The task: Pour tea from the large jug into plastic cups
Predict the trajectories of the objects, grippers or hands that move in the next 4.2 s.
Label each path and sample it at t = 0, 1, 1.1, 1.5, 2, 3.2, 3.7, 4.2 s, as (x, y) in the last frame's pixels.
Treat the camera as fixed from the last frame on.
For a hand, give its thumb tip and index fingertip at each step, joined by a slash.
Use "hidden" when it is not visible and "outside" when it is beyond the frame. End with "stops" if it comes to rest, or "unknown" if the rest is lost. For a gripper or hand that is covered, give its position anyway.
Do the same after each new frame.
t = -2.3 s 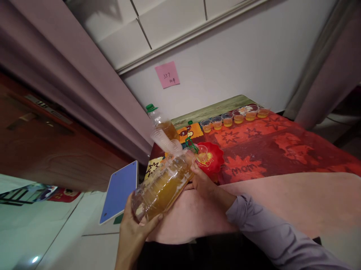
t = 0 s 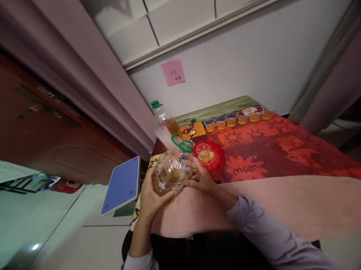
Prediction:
large clear tea jug with green handle: (172, 169) (168, 170) (169, 166) (166, 167) (164, 167) (165, 168) stops
clear plastic cup: (204, 152) (204, 152) (203, 153) (207, 145) (271, 118) (276, 119) stops
left hand: (175, 190)/(155, 167) (171, 185)/(154, 167) (171, 184)/(154, 167) (169, 182)/(152, 167) (168, 182)/(151, 167) (167, 185)/(150, 169) (168, 188)/(149, 172) (168, 188)/(149, 171)
right hand: (183, 183)/(186, 154) (201, 156)/(205, 144) (200, 156)/(204, 145) (202, 145)/(209, 139) (264, 115)/(275, 117) (224, 114)/(222, 115) unknown

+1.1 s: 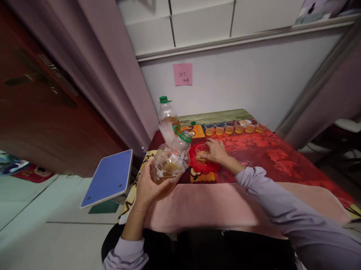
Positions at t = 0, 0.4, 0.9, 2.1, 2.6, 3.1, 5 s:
clear plastic cup: (202, 153) (208, 145) (264, 131) (269, 132) stops
right hand: (199, 156)/(203, 147) (203, 146)/(209, 141) (259, 127)/(268, 130) (227, 120)/(225, 121) unknown

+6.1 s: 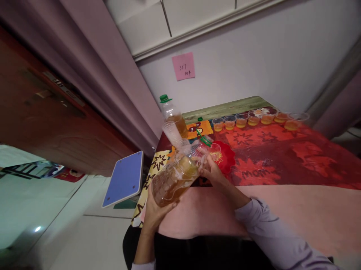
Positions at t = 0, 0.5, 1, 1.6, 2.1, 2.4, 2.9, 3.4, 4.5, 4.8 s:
large clear tea jug with green handle: (178, 175) (173, 181) stops
left hand: (178, 201)/(156, 177) (171, 205)/(150, 181) (170, 206)/(148, 182) (171, 204)/(147, 180) (173, 203)/(148, 179) stops

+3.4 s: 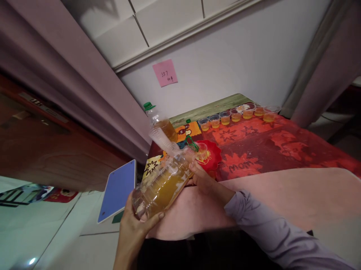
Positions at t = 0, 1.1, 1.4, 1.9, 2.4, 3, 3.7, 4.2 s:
left hand: (163, 207)/(137, 188) (164, 207)/(137, 188) (163, 207)/(136, 188) (164, 208)/(137, 187) (165, 207)/(139, 186) (168, 213)/(143, 187) (163, 207)/(142, 192) (162, 206)/(142, 191)
right hand: (187, 164)/(183, 157) (188, 165)/(184, 156) (188, 165)/(184, 156) (187, 164)/(184, 156) (185, 171)/(184, 156) (182, 185)/(183, 157) (183, 174)/(186, 166) (198, 156)/(202, 143)

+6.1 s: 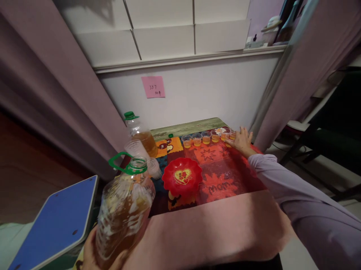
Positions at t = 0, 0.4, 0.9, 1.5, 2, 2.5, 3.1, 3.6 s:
clear plastic cup: hidden hidden hidden hidden hidden (159, 158) (182, 172) (182, 176)
right hand: (227, 138)/(235, 133) (190, 145)/(190, 143) (155, 171)/(154, 171) (156, 168)/(157, 169) (153, 173)/(150, 171) (153, 165)/(152, 165) (185, 172)/(183, 172) (183, 174)/(182, 167)

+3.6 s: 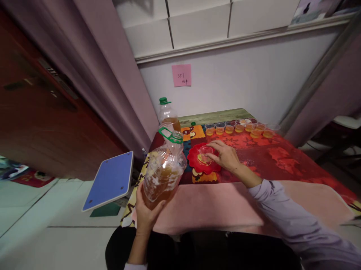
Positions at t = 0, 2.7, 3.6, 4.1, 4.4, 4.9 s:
left hand: (163, 198)/(143, 181) (167, 191)/(145, 170) stops
right hand: (206, 153)/(205, 147) (193, 162)/(186, 155) (196, 160)/(188, 155) stops

